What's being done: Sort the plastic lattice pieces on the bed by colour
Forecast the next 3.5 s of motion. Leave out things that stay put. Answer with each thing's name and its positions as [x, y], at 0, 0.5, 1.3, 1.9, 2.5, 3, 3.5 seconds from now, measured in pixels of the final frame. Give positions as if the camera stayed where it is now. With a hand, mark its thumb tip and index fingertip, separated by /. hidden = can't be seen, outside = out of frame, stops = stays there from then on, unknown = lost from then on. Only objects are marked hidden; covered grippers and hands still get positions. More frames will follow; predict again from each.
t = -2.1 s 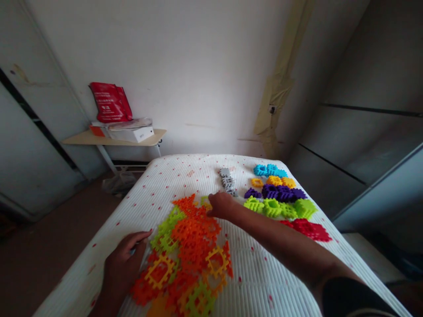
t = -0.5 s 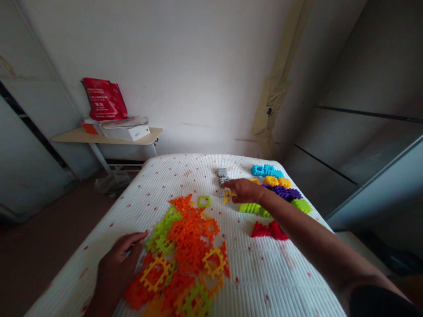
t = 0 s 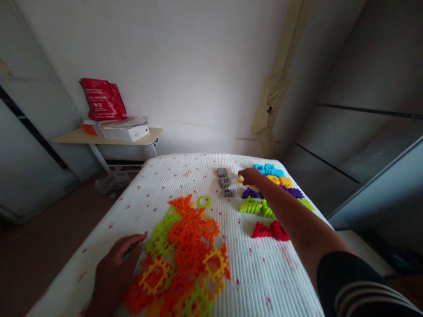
yellow piece with round hole: hidden hidden [203, 216] [207, 217] [225, 221] [224, 219] [248, 175]

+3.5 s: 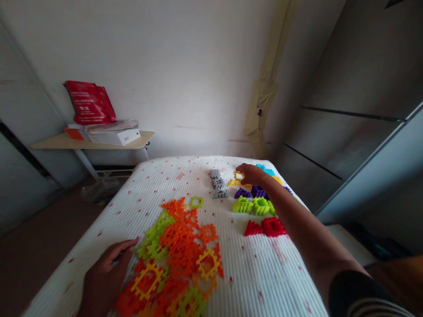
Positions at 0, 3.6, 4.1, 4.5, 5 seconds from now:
yellow piece with round hole: [239, 175] [247, 183] stops
green piece with round hole: [196, 203] [209, 221] [232, 262] [233, 264] [237, 261]
right hand: [242, 183]/[235, 172] [218, 228]/[215, 229] [244, 264]/[235, 263] [240, 274]/[236, 257] [244, 273]/[235, 249]

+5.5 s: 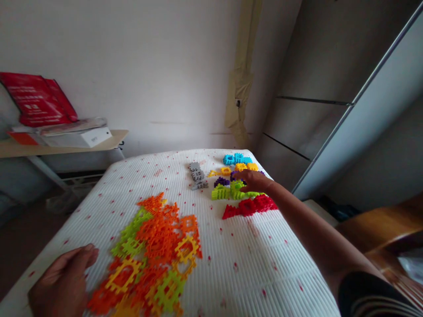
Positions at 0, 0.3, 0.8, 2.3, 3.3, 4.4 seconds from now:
green triangular lattice piece: hidden hidden hidden hidden [165, 218] [195, 230]
green square lattice piece: [142, 217] [142, 217] [142, 217] hidden [153, 215] [175, 231]
right hand: [242, 189]/[233, 177] [243, 190]/[233, 179] [242, 191]/[232, 180] [202, 249]/[203, 253] [202, 249]/[203, 252] [205, 224]/[205, 223]

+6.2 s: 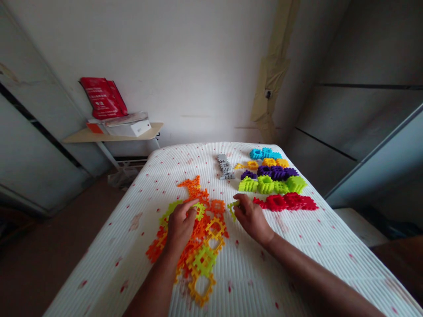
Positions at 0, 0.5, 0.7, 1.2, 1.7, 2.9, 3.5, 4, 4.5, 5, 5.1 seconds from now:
green triangular lattice piece: [233, 210] [235, 226] [233, 229] [249, 179] [248, 181] stops
green square lattice piece: [198, 211] [199, 211] [199, 211] [199, 210] [198, 210] [198, 209] [204, 207] [212, 212] [274, 173] [283, 181] [282, 182]
left hand: [193, 209]/[197, 201] [194, 209]/[198, 201] [194, 209]/[197, 201] [193, 208]/[196, 200] [193, 209]/[196, 201] [193, 208]/[196, 197] [199, 212]/[200, 211] [203, 216]/[210, 216] [202, 211]/[204, 205] stops
right hand: [236, 210]/[231, 202] [246, 227]/[241, 227] [242, 226]/[239, 230] [257, 182]/[251, 179] [255, 179]/[251, 178] [247, 184]/[243, 180] [214, 210]/[213, 207] [218, 225]/[211, 203] [275, 184]/[269, 168] [289, 187]/[280, 177] [288, 187]/[279, 178]

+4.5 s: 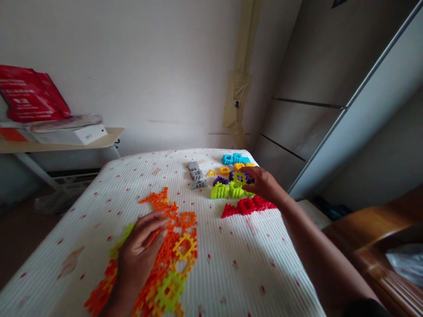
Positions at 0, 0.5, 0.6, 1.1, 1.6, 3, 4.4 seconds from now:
green square lattice piece: [241, 178] [251, 184] [251, 185] [250, 187] hidden hidden hidden
green square lattice piece: hidden hidden hidden hidden [130, 247] [172, 240] [250, 186]
left hand: [165, 231]/[169, 222] [163, 231]/[165, 224] [163, 230]/[166, 225] [163, 230]/[165, 224] [124, 232]/[126, 228] [157, 241]/[161, 242] [148, 233]/[151, 229]
right hand: [243, 189]/[237, 173] [256, 190]/[249, 181] [256, 190]/[248, 181] [255, 191]/[248, 185] [246, 183]/[244, 182] [179, 257]/[168, 233] [254, 189]/[246, 180]

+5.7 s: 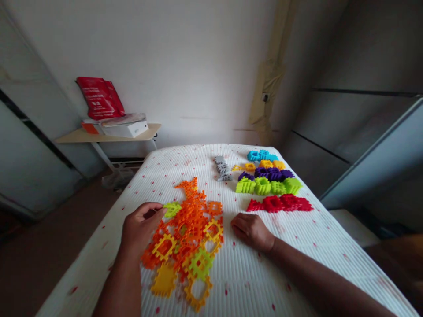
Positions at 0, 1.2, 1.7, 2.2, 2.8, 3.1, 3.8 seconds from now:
green square lattice piece: [172, 210] [282, 180] [278, 184] [276, 184] hidden hidden hidden
green solid square piece: [172, 206] [172, 206] [172, 206] [172, 206] [171, 209] [172, 209] [192, 204]
left hand: [166, 209]/[163, 208] [199, 219]/[202, 212] [197, 217]/[200, 212] [192, 216]/[194, 210] [167, 208]/[165, 203] [171, 213]/[170, 208] [185, 207]/[184, 201]
right hand: [234, 226]/[233, 230] [283, 187]/[275, 172] [280, 190]/[275, 176] [281, 189]/[275, 175] [238, 226]/[236, 231] [236, 229]/[236, 235] [233, 221]/[228, 218]

